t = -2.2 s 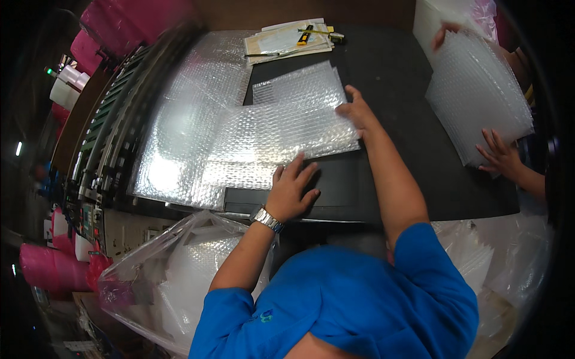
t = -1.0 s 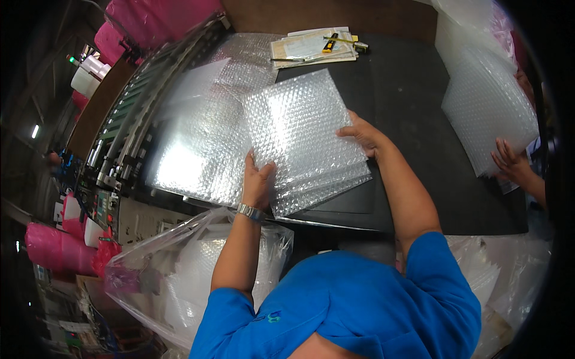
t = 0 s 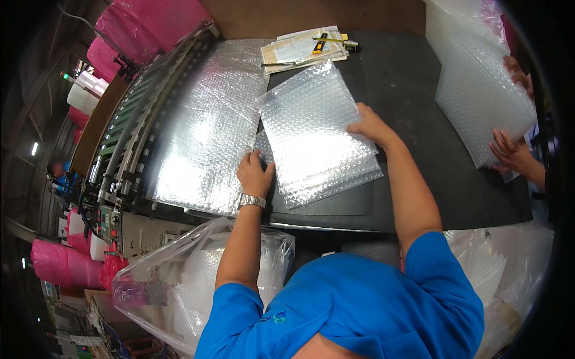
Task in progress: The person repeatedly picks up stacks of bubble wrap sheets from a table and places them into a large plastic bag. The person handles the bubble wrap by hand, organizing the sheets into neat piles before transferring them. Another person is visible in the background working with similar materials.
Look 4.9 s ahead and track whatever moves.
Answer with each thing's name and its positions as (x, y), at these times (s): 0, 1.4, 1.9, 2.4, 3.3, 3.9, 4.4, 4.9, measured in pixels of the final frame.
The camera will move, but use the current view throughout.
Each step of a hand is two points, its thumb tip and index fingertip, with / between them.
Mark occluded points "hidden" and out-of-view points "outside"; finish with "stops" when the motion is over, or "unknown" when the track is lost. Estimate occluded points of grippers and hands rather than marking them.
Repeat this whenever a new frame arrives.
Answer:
stack of bubble wrap sheets: (314, 135) (299, 98) (365, 76) (352, 69) (306, 130) (289, 120) (282, 113) (347, 81)
single bubble wrap sheet: hidden hidden (186, 98) (250, 102) hidden hidden hidden hidden
left hand: (271, 164)/(258, 151) (248, 158)/(239, 151) (256, 158)/(246, 149) (274, 130)/(250, 119) (256, 157)/(251, 150) (269, 169)/(252, 148) (247, 150)/(237, 140) (247, 147)/(241, 140)
right hand: (350, 128)/(355, 109) (339, 121)/(341, 99) (386, 98)/(378, 96) (382, 97)/(372, 93) (344, 130)/(340, 115) (343, 141)/(338, 95) (327, 132)/(328, 104) (362, 100)/(372, 96)

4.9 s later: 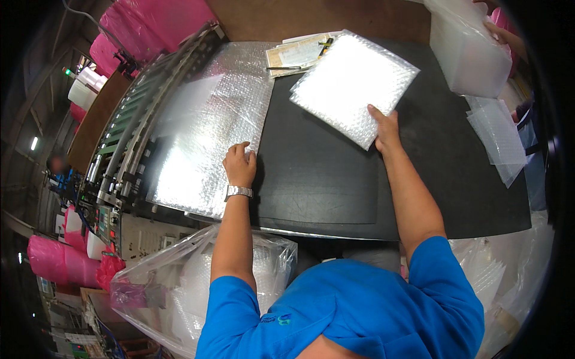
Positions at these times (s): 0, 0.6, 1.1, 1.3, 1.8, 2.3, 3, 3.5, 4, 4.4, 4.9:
stack of bubble wrap sheets: (354, 87) (342, 92) (321, 141) (318, 143) (293, 110) (291, 123) (284, 123) (368, 81) (365, 81) (365, 80) (317, 128)
single bubble wrap sheet: (187, 106) (301, 146) hidden hidden hidden hidden hidden hidden hidden hidden hidden
single bubble wrap sheet: hidden hidden hidden hidden hidden hidden (266, 99) (266, 99) (266, 99) (296, 107) hidden
left hand: (251, 151)/(245, 143) (289, 154)/(283, 150) (276, 169)/(266, 154) (255, 155)/(250, 156) (244, 166)/(216, 136) (271, 170)/(256, 153) (266, 159)/(251, 149) (248, 148)/(237, 134) (280, 151)/(265, 134) (302, 140)/(290, 129) (272, 157)/(262, 141)
right hand: (369, 107)/(378, 103) (371, 111)/(369, 104) (352, 141)/(355, 123) (350, 143)/(348, 125) (346, 145)/(344, 105) (345, 158)/(338, 113) (335, 148)/(334, 114) (381, 106)/(379, 102) (380, 107)/(378, 103) (381, 106)/(376, 103) (351, 134)/(347, 120)

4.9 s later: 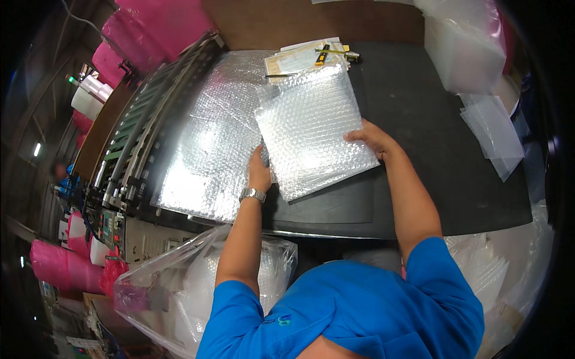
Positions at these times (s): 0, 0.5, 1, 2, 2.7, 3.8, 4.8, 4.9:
stack of bubble wrap sheets: (314, 133) (278, 129) (301, 145) (286, 113) (183, 141) (163, 152) (175, 153) (175, 153)
left hand: (272, 162)/(262, 147) (247, 164)/(235, 148) (270, 182)/(256, 166) (268, 163)/(232, 141) (206, 187)/(179, 194) (182, 190)/(157, 201) (166, 195)/(181, 177) (166, 194)/(182, 177)
right hand: (346, 137)/(343, 124) (335, 154)/(332, 112) (341, 173)/(341, 137) (287, 180)/(261, 129) (320, 185)/(311, 154) (325, 191)/(315, 171) unknown

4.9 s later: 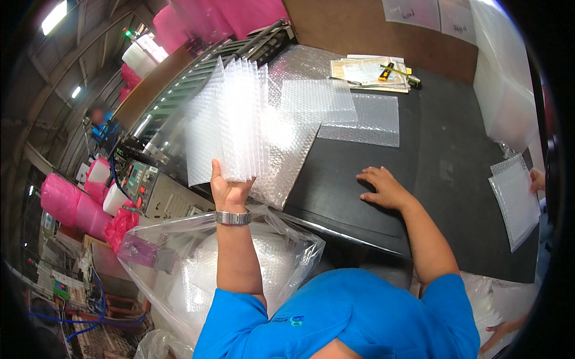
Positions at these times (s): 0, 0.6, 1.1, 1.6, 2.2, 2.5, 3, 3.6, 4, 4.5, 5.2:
stack of bubble wrap sheets: (229, 124) (265, 130) (420, 201) (498, 340) (476, 333) (481, 292) stops
left hand: (213, 159)/(232, 147) (251, 170)/(269, 158) (350, 230)/(353, 209) (360, 219)/(360, 201) (359, 218)/(359, 201) (356, 217)/(356, 200) (361, 220)/(361, 206) stops
right hand: (364, 198)/(360, 178) (365, 196)/(365, 159) (464, 251)/(466, 222) unknown

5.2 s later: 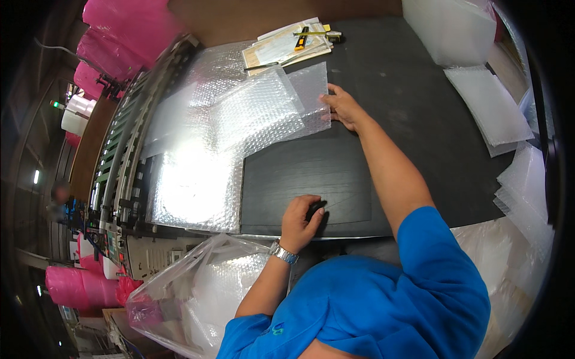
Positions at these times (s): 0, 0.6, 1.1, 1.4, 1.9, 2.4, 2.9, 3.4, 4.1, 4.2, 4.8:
stack of bubble wrap sheets: (270, 108) (266, 112) (266, 113) (266, 113) (267, 115) (266, 119) (265, 119) (262, 119) stops
left hand: (321, 211)/(317, 199) (322, 210)/(318, 199) (322, 211)/(318, 200) (318, 206)/(315, 194) (299, 171)/(294, 159) (290, 170)/(286, 161) (286, 170)/(280, 162) unknown

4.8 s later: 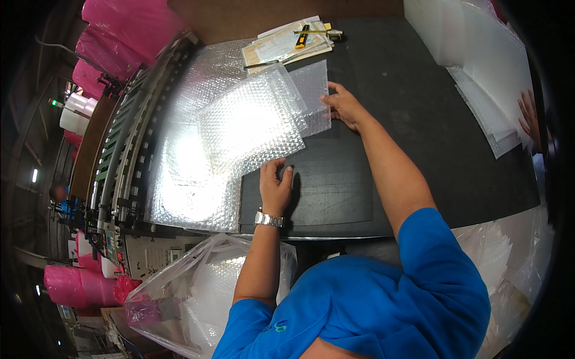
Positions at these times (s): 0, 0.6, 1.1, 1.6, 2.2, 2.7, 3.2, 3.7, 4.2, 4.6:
stack of bubble wrap sheets: (261, 118) (261, 117) (261, 118) (260, 118) (263, 118) (276, 120) (293, 107) (327, 136) (282, 168) (309, 156)
right hand: (320, 97)/(325, 86) (320, 96)/(325, 86) (320, 97)/(325, 86) (320, 96)/(325, 86) (323, 97)/(326, 89) (302, 100)/(311, 88) (370, 142)/(367, 108) (378, 162)/(383, 113) (351, 178)/(292, 130) (391, 131)/(369, 54)

